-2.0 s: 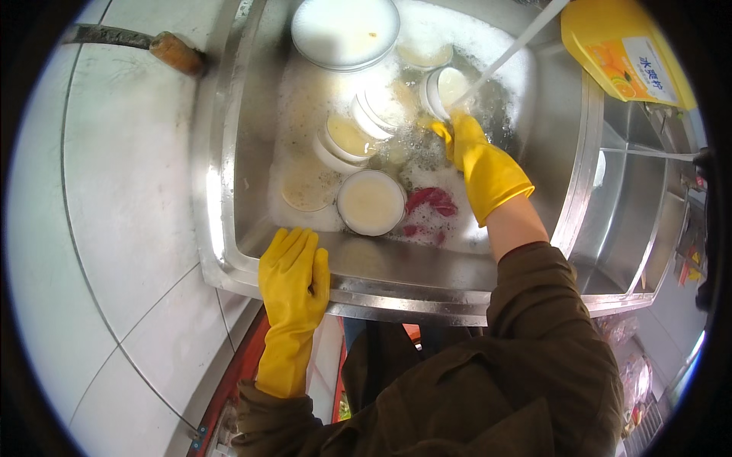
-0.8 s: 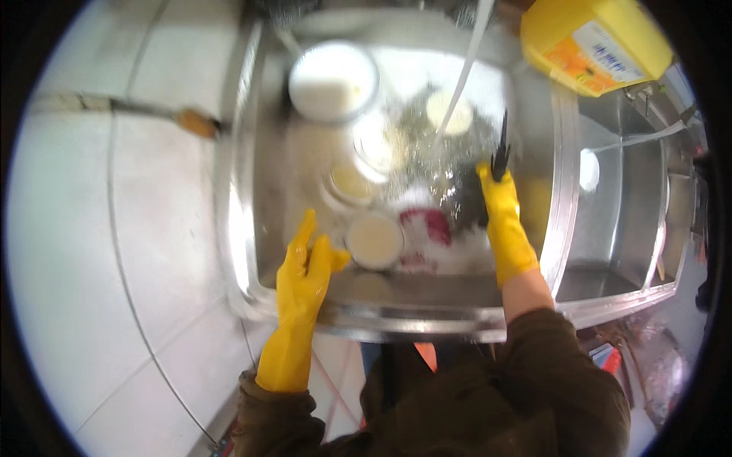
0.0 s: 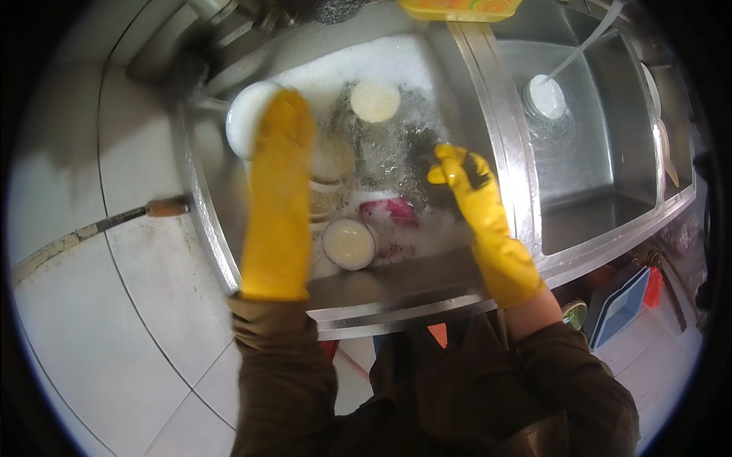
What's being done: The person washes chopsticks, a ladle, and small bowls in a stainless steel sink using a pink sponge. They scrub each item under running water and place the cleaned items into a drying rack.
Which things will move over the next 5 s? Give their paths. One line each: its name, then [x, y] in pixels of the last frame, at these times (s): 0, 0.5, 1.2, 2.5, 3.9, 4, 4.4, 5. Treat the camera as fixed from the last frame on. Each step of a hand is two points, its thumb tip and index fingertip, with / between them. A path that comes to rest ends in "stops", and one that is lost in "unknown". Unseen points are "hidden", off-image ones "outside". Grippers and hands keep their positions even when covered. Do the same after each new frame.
bundle of black chopsticks: [474, 171] [431, 212] [330, 223] [384, 221] [376, 218] [375, 217] [376, 230] [393, 195]
pink sponge cloth: [390, 211] [390, 211] [390, 211] [378, 179] [409, 177] [398, 182] [369, 188] [387, 129]
left hand: [273, 122]/[281, 102] [355, 218]/[379, 199] [354, 242]/[366, 224] [393, 270]/[400, 241] [398, 252]/[401, 229] [398, 248]/[400, 226] [391, 269]/[401, 240] [399, 250]/[383, 218]
right hand: [446, 158]/[441, 153] [483, 158]/[452, 120] [380, 206]/[382, 164] [373, 155]/[375, 152] [406, 180]/[407, 179] [401, 192]/[400, 191] [358, 190]/[367, 192] [376, 145]/[377, 140]

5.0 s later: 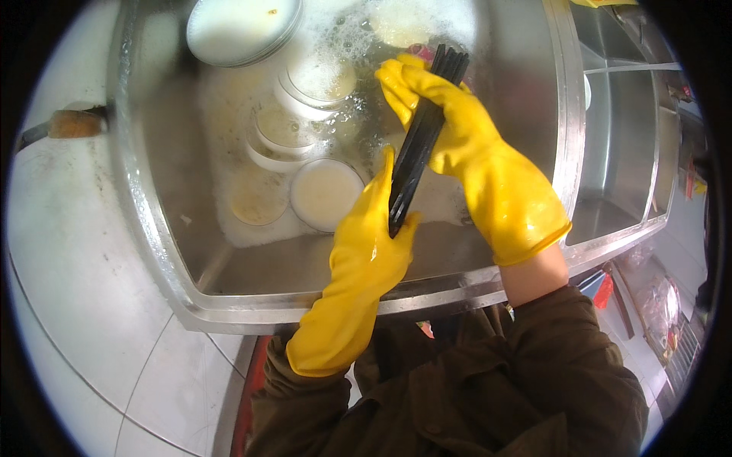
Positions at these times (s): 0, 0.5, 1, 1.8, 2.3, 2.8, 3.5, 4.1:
bundle of black chopsticks: [421, 137] [394, 146] [376, 155] [408, 155] [378, 112] [412, 155] [555, 203] hidden
pink sponge cloth: [423, 55] [436, 81] [429, 101] [422, 73] [372, 167] [423, 66] [449, 76] [449, 76]
left hand: [414, 215]/[396, 168] [422, 211]/[433, 189] [408, 210]/[408, 187] [412, 244]/[425, 206] [403, 188]/[409, 167] [413, 257]/[427, 214] [438, 242]/[448, 192] [423, 204]/[427, 166]
right hand: [415, 65]/[408, 63] [413, 56]/[449, 34] [437, 95]/[432, 98] [421, 57]/[422, 61] [386, 171]/[379, 134] [425, 38]/[435, 34] [650, 122]/[619, 97] [589, 157]/[596, 133]

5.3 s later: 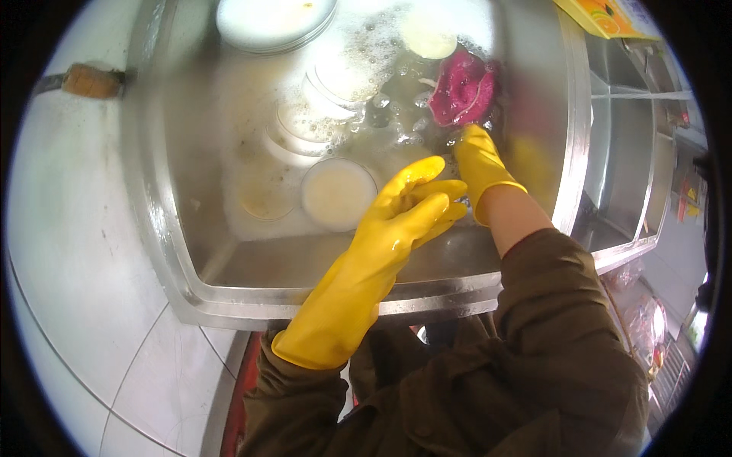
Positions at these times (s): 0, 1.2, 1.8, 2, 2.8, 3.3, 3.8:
bundle of black chopsticks: hidden hidden hidden hidden [450, 139] [498, 140] [481, 149]
left hand: [444, 196]/[439, 165] [439, 185]/[433, 161] [425, 170]/[410, 150] [422, 169]/[411, 149] [420, 173]/[416, 150] [346, 154]/[369, 157] [434, 177]/[467, 166]
right hand: [457, 135]/[460, 134] [425, 127]/[452, 90] [399, 84]/[404, 87] [408, 84]/[412, 88] [444, 115]/[438, 87] [589, 68]/[563, 42] [525, 59]/[500, 29]

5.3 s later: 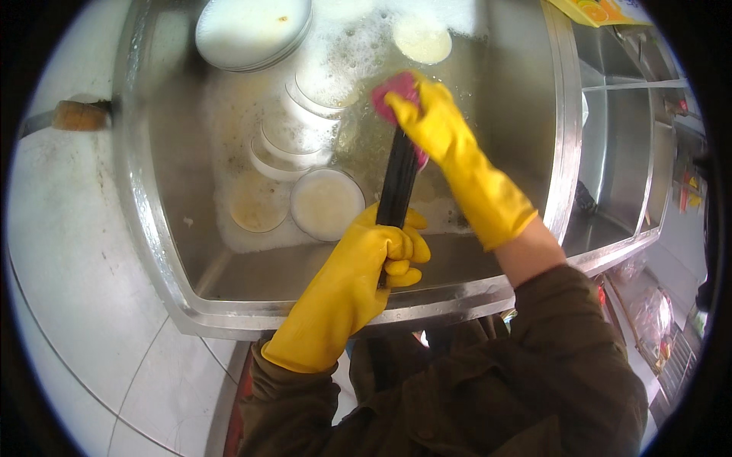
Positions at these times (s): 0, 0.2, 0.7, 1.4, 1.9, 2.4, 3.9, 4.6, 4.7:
bundle of black chopsticks: [399, 177] [407, 167] [380, 122] [396, 166] [396, 117] [413, 159] [375, 163] [417, 189] [413, 194]
pink sponge cloth: [398, 103] [436, 79] [386, 159] [464, 94] [377, 176] [450, 81] [448, 154] [417, 119] [409, 130]
left hand: [402, 251]/[422, 223] [405, 247]/[426, 221] [401, 233]/[407, 199] [415, 236]/[418, 210] [405, 233]/[403, 204] [407, 247]/[415, 219] [407, 217]/[408, 196] [417, 265]/[435, 230] [413, 265]/[431, 225]
right hand: [392, 99]/[396, 100] [430, 76]/[443, 75] [370, 193]/[372, 175] [438, 106]/[450, 99] [360, 185]/[362, 153] [436, 55]/[459, 52] [431, 162]/[425, 140] [393, 127]/[423, 85] [383, 149]/[405, 108]

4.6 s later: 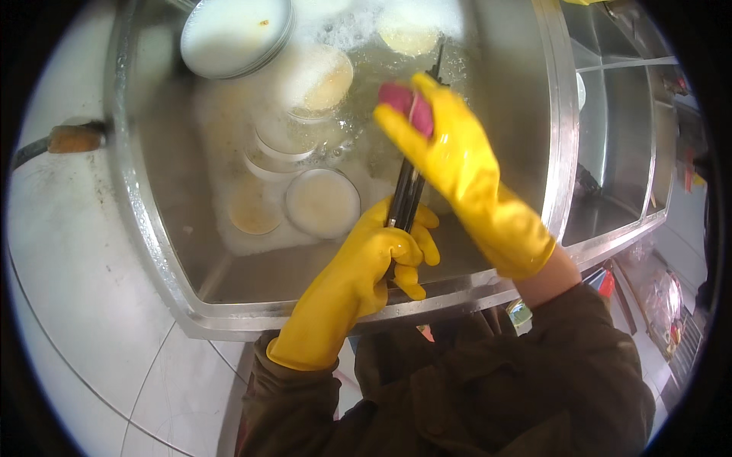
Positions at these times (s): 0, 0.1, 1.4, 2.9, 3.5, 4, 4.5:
bundle of black chopsticks: [409, 183] [406, 188] [398, 157] [647, 188] [585, 182] stops
pink sponge cloth: [407, 111] [399, 123] [396, 204] [453, 81] stops
left hand: [412, 261]/[430, 223] [408, 261]/[427, 219] [433, 251]/[438, 210] [429, 234]/[431, 185] [427, 209]/[423, 177] [422, 201]/[417, 170] [419, 198]/[412, 169]
right hand: [380, 122]/[409, 77] [371, 145]/[392, 102] [390, 224]/[379, 181] [696, 177]/[689, 154] [439, 135]/[437, 113] [428, 133]/[432, 130] [439, 134]/[455, 125]

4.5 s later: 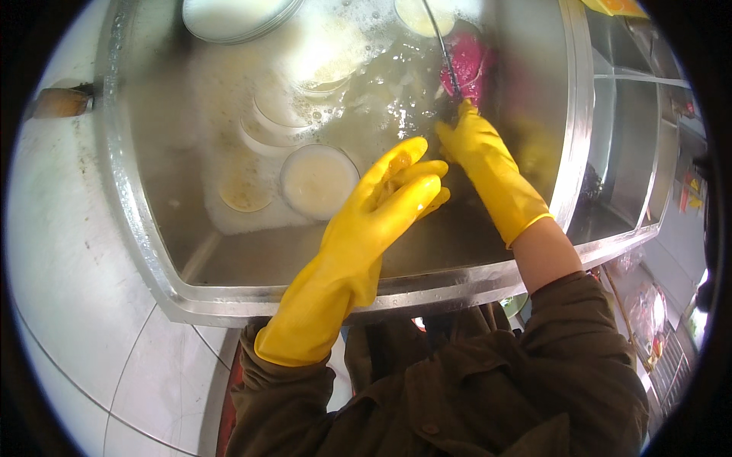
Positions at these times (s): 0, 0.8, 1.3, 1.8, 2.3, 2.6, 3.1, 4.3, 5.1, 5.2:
pink sponge cloth: [465, 66] [465, 66] [465, 66] [465, 66] [465, 66] [465, 66] [465, 66] [459, 81] [397, 110] [382, 107]
steel ladle: hidden hidden hidden hidden hidden hidden [454, 213] [349, 88] [372, 153] [365, 151]
left hand: [430, 183]/[421, 152] [420, 175]/[418, 147] [423, 181]/[413, 147] [421, 174]/[418, 147] [414, 166]/[415, 144] [416, 169]/[410, 143] [419, 190]/[403, 130] [344, 147]/[337, 119] [373, 165]/[367, 162] [373, 162]/[366, 162]
right hand: [446, 121]/[462, 114] [427, 165]/[435, 159] [428, 151]/[441, 152] [445, 195]/[452, 193] [439, 190]/[449, 185] [410, 187]/[417, 182] [462, 213]/[457, 211] [452, 82]/[457, 65] [392, 126]/[398, 79] [372, 92]/[385, 69]

